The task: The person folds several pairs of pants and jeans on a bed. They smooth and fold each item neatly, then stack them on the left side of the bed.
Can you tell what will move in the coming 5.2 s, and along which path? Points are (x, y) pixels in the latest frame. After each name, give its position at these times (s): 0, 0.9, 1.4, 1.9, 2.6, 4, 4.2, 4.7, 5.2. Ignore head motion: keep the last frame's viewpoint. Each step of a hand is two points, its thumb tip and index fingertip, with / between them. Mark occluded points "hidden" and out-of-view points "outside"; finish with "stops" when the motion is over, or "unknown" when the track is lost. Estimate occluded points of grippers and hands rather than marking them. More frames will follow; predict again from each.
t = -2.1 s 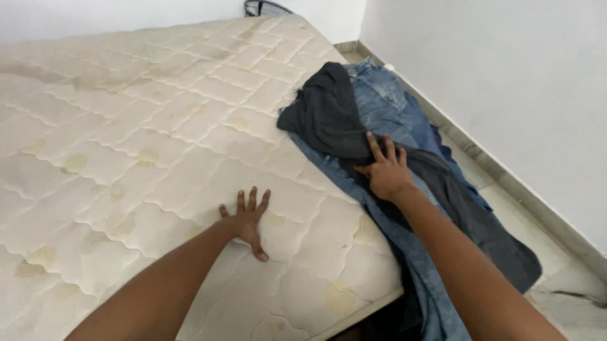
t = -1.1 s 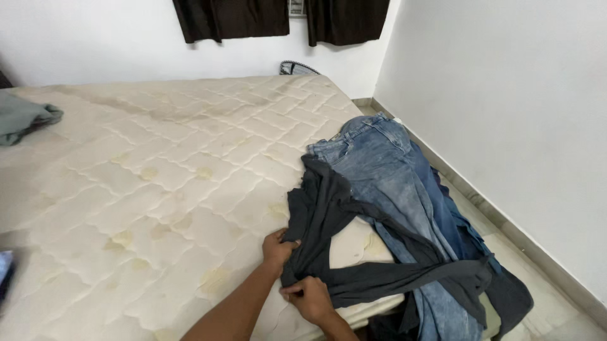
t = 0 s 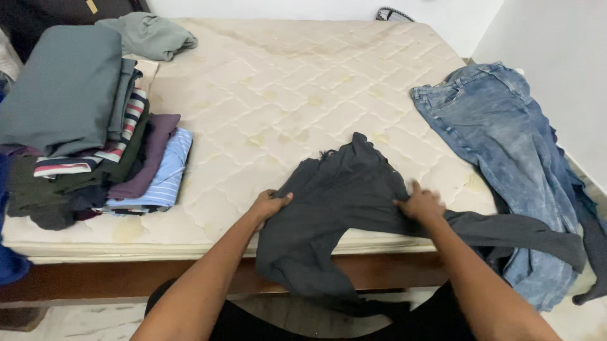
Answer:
dark grey drawstring sweatpants: (334, 210) (309, 222) (298, 195) (305, 206) (312, 208) (302, 194) (301, 192) (261, 198) (260, 205)
left hand: (292, 196)/(273, 194) (273, 198)/(269, 202) (240, 144)/(224, 132) (250, 198)/(225, 190) (245, 218)/(230, 188) (248, 154)/(241, 152) (242, 163)/(241, 159) (227, 166)/(229, 163) (236, 168)/(232, 166)
right hand: (393, 203)/(416, 182) (334, 184)/(359, 181) (374, 149)/(371, 146) (371, 194)/(393, 181) (388, 219)/(400, 200) (355, 148)/(365, 147) (350, 139)/(344, 139) (258, 139)/(264, 128) (254, 192)/(266, 168)

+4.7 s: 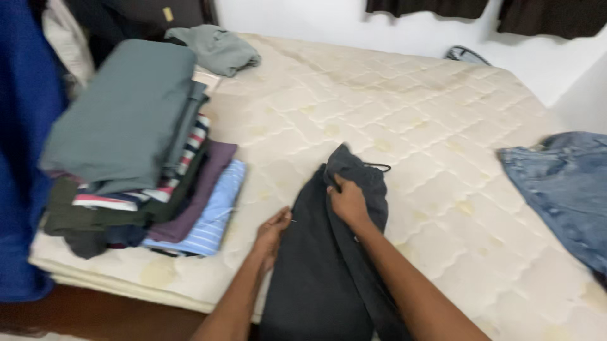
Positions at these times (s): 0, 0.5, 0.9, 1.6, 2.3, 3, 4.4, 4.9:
dark grey drawstring sweatpants: (324, 260) (325, 273) (338, 290) (337, 290) (333, 287) (329, 263) (308, 225) (320, 250)
left hand: (291, 215)/(291, 209) (302, 221)/(295, 214) (335, 247)/(303, 243) (313, 314)/(294, 300) outside/(272, 325) (307, 225)/(293, 223) (283, 198)/(269, 202) (298, 266)/(283, 248)
right hand: (331, 188)/(338, 175) (322, 259)/(339, 228) (335, 303)/(344, 281) (364, 303)/(379, 294) (386, 283)/(393, 265) (369, 200)/(365, 184) (346, 181)/(372, 179) (349, 274)/(363, 248)

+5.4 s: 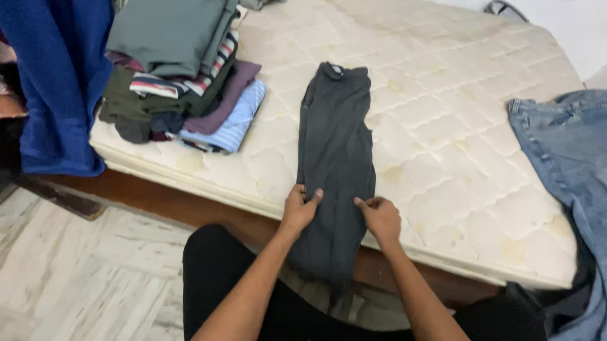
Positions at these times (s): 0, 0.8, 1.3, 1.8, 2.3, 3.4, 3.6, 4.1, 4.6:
dark grey drawstring sweatpants: (334, 175) (332, 172) (331, 175) (328, 182) (329, 200) (335, 208) (334, 204) (327, 153) (330, 157)
left hand: (322, 190)/(307, 188) (301, 196)/(294, 203) (296, 226)/(282, 220) (300, 239)/(283, 221) (295, 245)/(296, 261) (327, 302)/(338, 271) (311, 272)/(327, 265) (283, 187)/(271, 178) (293, 180)/(293, 164)
right hand: (357, 202)/(369, 209) (353, 208)/(361, 215) (348, 238)/(350, 237) (337, 250)/(349, 241) (353, 259)/(363, 226) (361, 308)/(349, 285) (366, 283)/(354, 277) (387, 177)/(379, 177) (362, 162)/(359, 162)

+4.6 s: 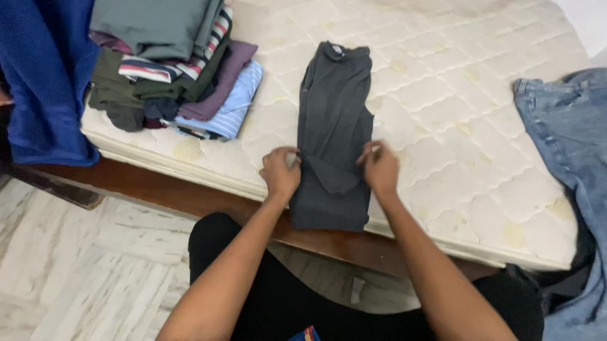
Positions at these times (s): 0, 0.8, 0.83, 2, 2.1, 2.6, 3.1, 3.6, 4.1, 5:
dark grey drawstring sweatpants: (334, 140) (329, 138) (329, 136) (331, 161) (330, 169) (336, 130) (330, 129) (328, 125) (328, 129) (331, 143)
left hand: (295, 164)/(295, 148) (306, 182)/(284, 163) (306, 182)/(284, 163) (310, 220)/(283, 187) (304, 233)/(279, 197) (310, 164)/(300, 136) (302, 170)/(289, 155) (305, 205)/(320, 162) (303, 208)/(321, 169) (321, 179)/(307, 161)
right hand: (367, 146)/(364, 145) (348, 161)/(353, 158) (341, 176)/(346, 166) (367, 232)/(347, 214) (374, 240)/(351, 225) (358, 163)/(371, 157) (354, 159)/(361, 147) (328, 206)/(324, 170) (345, 197)/(330, 172) (358, 174)/(359, 159)

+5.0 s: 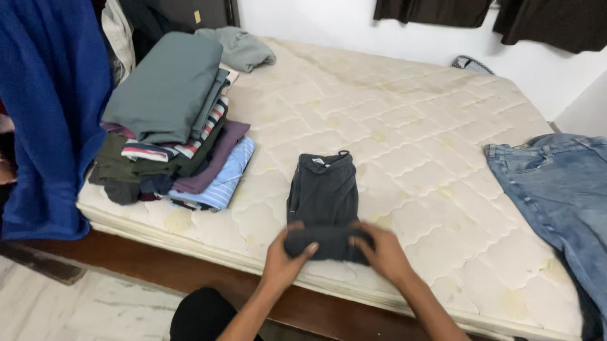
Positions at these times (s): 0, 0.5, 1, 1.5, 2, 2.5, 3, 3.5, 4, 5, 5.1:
dark grey drawstring sweatpants: (324, 210) (328, 197) (331, 204) (326, 193) (328, 221) (322, 213) (326, 223) (336, 225) (307, 213) (155, 57) (158, 67)
left hand: (316, 246)/(302, 227) (312, 230)/(293, 204) (311, 233)/(278, 202) (303, 246)/(307, 206) (306, 229)/(298, 206) (305, 208)/(287, 203) (294, 221)/(284, 207) (322, 238)/(320, 242) (299, 225)/(283, 212) (155, 70)/(121, 32) (168, 90)/(148, 63)
right hand: (352, 240)/(352, 225) (353, 231)/(372, 213) (372, 234)/(384, 226) (350, 231)/(332, 206) (353, 237)/(353, 219) (313, 218)/(316, 181) (318, 220)/(328, 203) (344, 217)/(352, 220) (312, 216)/(313, 214) (155, 65)/(193, 34) (161, 76)/(190, 43)

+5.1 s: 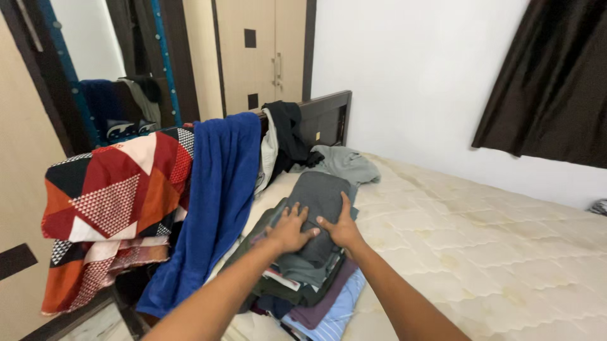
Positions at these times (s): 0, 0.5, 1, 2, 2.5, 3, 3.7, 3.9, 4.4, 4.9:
dark grey drawstring sweatpants: (319, 210) (323, 213) (347, 246) stops
left hand: (321, 231)/(306, 201) (320, 226)/(313, 202) (440, 285)/(446, 263) outside outside outside outside outside outside outside
right hand: (317, 217)/(346, 189) (352, 226)/(366, 213) outside outside outside outside outside outside outside outside

